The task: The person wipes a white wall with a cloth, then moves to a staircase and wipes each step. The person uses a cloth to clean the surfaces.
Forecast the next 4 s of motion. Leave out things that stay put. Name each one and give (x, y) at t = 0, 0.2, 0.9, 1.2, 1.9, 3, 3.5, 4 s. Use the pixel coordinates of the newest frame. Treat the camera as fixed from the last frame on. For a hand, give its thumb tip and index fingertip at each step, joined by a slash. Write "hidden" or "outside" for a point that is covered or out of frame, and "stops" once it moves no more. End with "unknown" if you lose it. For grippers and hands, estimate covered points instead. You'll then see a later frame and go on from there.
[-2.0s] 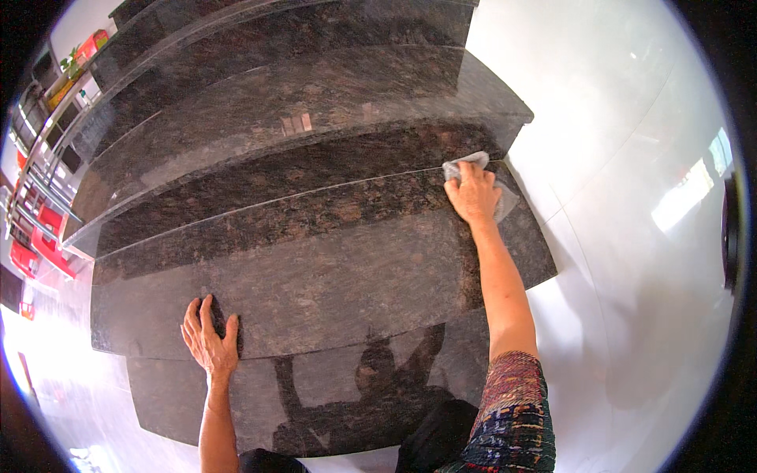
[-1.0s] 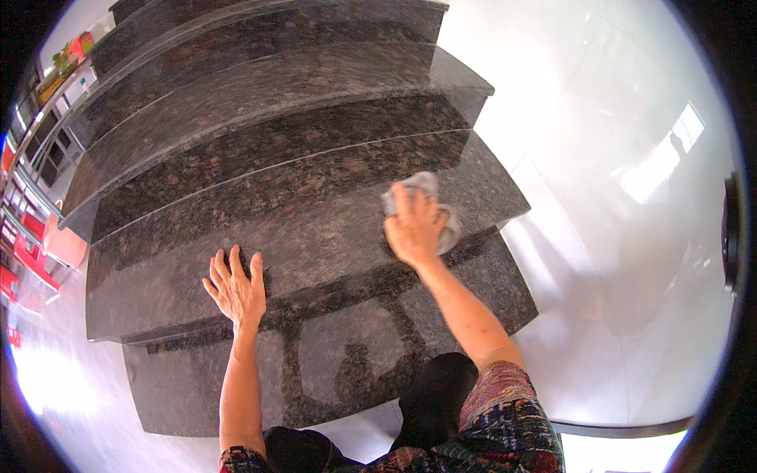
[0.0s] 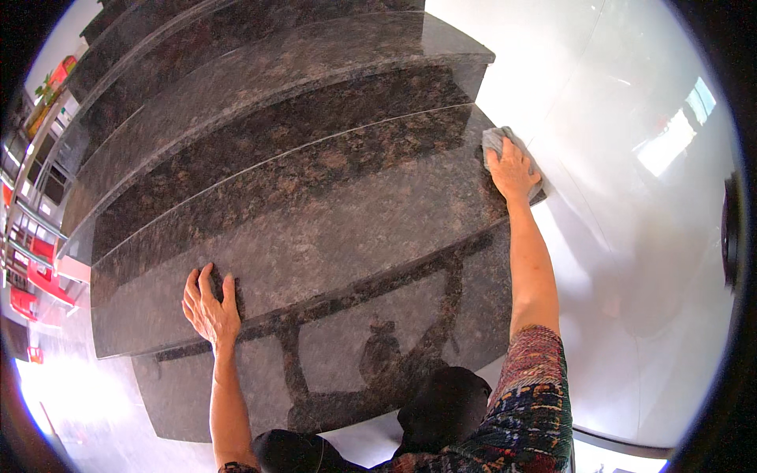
gray cleaning cloth: (509, 157) (505, 167) (226, 198) (178, 281) (439, 185) (188, 285) (166, 243) (101, 287)
left hand: (229, 280)/(208, 267) (236, 278)/(214, 265) (170, 293)/(144, 285) (163, 297)/(139, 287) (174, 291)/(152, 287) (203, 288)/(185, 268) (180, 249)/(169, 232) (107, 274)/(100, 277)
right hand: (490, 153)/(503, 142) (483, 162)/(497, 153) (207, 218)/(211, 196) (179, 308)/(167, 285) (410, 190)/(429, 165) (216, 246)/(206, 222) (255, 261)/(246, 231) (260, 262)/(256, 236)

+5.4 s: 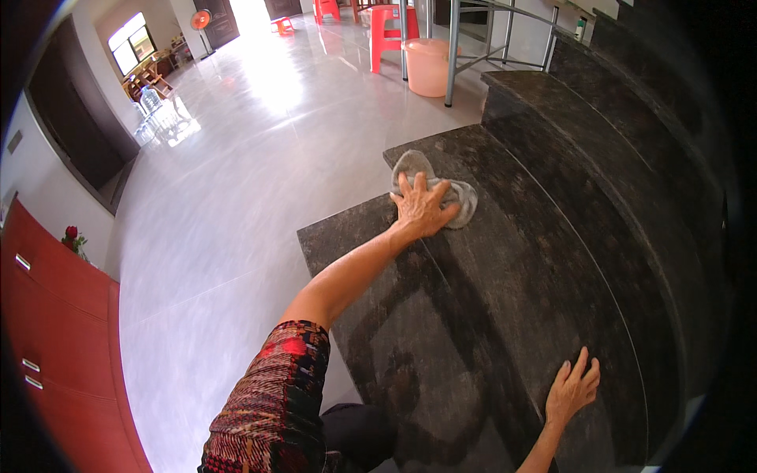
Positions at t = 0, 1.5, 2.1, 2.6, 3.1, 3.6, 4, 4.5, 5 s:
gray cleaning cloth: (432, 189) (416, 161) (561, 360) (557, 405) outside (627, 386) (558, 406) outside (613, 458)
left hand: (458, 209)/(448, 183) (429, 166)/(412, 144) (550, 391)/(578, 359) (548, 366)/(570, 329) (533, 347)/(551, 313) (533, 348)/(554, 315) (530, 330)/(549, 304) (525, 324)/(543, 298) (531, 342)/(551, 314)
right hand: (570, 365)/(587, 350) (566, 370)/(584, 353) (592, 373)/(608, 365) (544, 401)/(567, 383) (612, 471)/(620, 471) (626, 363)/(640, 371) (533, 424)/(545, 409) outside (602, 454)/(622, 444)

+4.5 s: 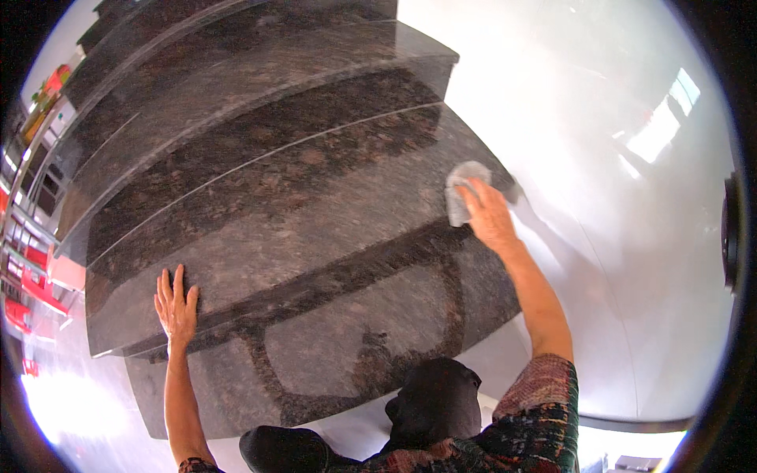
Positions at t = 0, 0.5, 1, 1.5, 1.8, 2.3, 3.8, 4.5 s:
gray cleaning cloth: (467, 192) (398, 165) (185, 133) (339, 67) (255, 97) (262, 97) (231, 79) (401, 39)
left hand: (194, 290)/(179, 268) (206, 288)/(186, 266) (211, 283)/(183, 267) (216, 293)/(188, 275) (194, 257)/(159, 232) (186, 190)/(171, 136) (176, 214)/(168, 157) (176, 195)/(163, 145)
right hand: (477, 208)/(461, 188) (385, 182)/(384, 154) (186, 145)/(172, 136) (321, 72)/(329, 59) (233, 117)/(249, 88) (243, 123)/(254, 95) (215, 106)/(220, 79) (378, 38)/(402, 30)

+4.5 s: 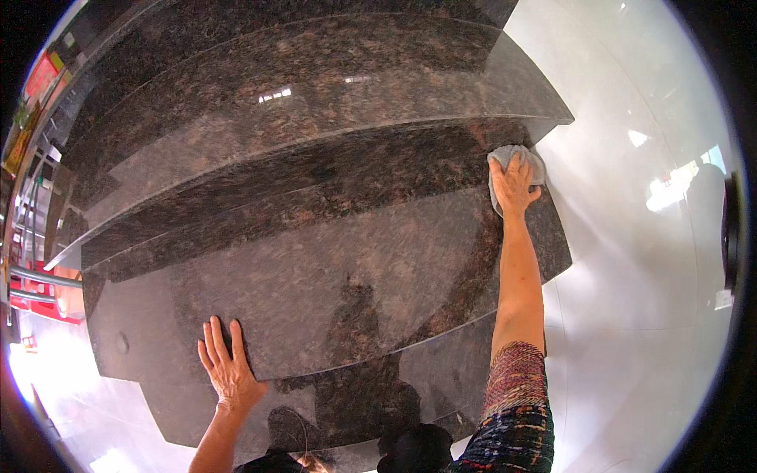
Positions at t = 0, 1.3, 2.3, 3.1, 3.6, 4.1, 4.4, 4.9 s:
gray cleaning cloth: (515, 175) (507, 234) (547, 249) (324, 276) (481, 181) (434, 174) (322, 200) (336, 184)
left hand: (263, 370)/(230, 323) (253, 362)/(232, 320) (249, 364)/(242, 324) (262, 361)/(251, 323) (258, 372)/(247, 331) (262, 371)/(251, 329) (269, 369)/(256, 328) (269, 369)/(256, 329)
right hand: (490, 163)/(517, 155) (479, 235)/(504, 210) (533, 240)/(554, 227) (310, 319)/(304, 270) (457, 178)/(482, 154) (403, 170)/(436, 153) (289, 207)/(318, 174) (324, 188)/(338, 166)

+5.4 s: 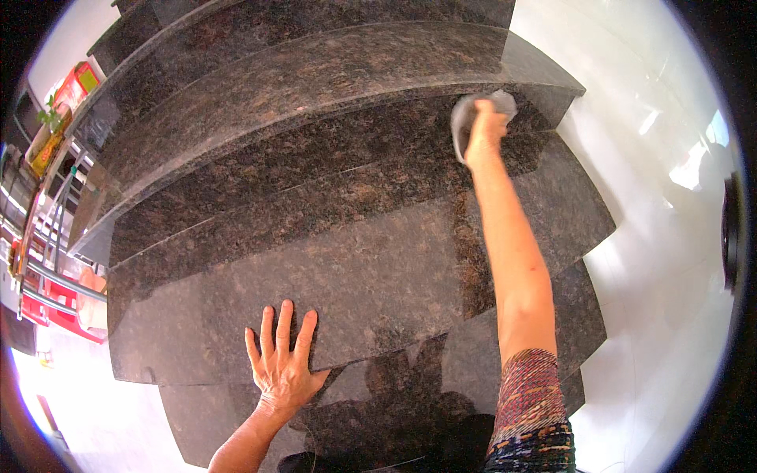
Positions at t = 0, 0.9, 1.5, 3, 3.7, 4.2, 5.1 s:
gray cleaning cloth: (479, 121) (412, 132) (318, 145) (316, 195) (198, 265) (415, 195) (192, 213)
left hand: (321, 370)/(310, 315) (327, 369)/(316, 315) (332, 369)/(320, 316) (326, 376)/(295, 330) (194, 337)/(167, 318) stops
right hand: (476, 100)/(496, 113) (432, 125)/(448, 118) (322, 133)/(336, 131) (301, 214)/(322, 189) (198, 285)/(201, 244) (409, 207)/(427, 178) (205, 222)/(193, 217)

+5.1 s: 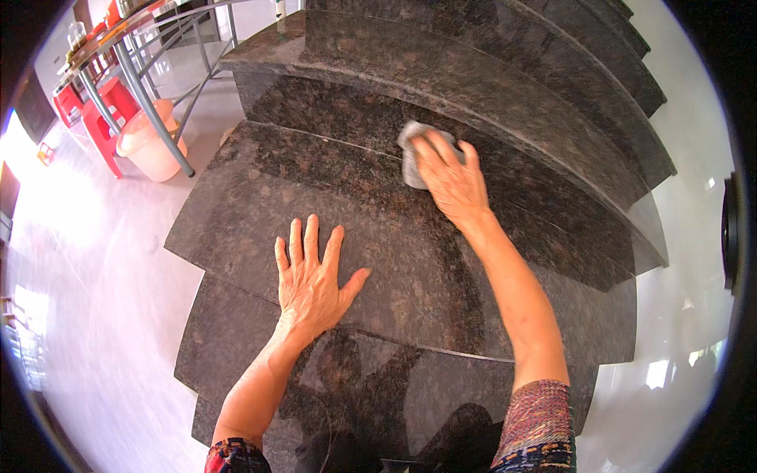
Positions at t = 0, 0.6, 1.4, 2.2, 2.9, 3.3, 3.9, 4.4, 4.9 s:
gray cleaning cloth: (426, 154) (486, 198) (448, 233) (524, 340) (380, 312) (545, 339) (451, 289) (455, 293) (364, 191)
right hand: (432, 171)/(424, 158) (472, 212)/(494, 193) (434, 266)/(450, 232) (499, 378)/(525, 330) (395, 328)/(364, 313) (547, 366)/(550, 328) (452, 291)/(460, 242) (493, 290)/(506, 255) (496, 298)/(508, 260)

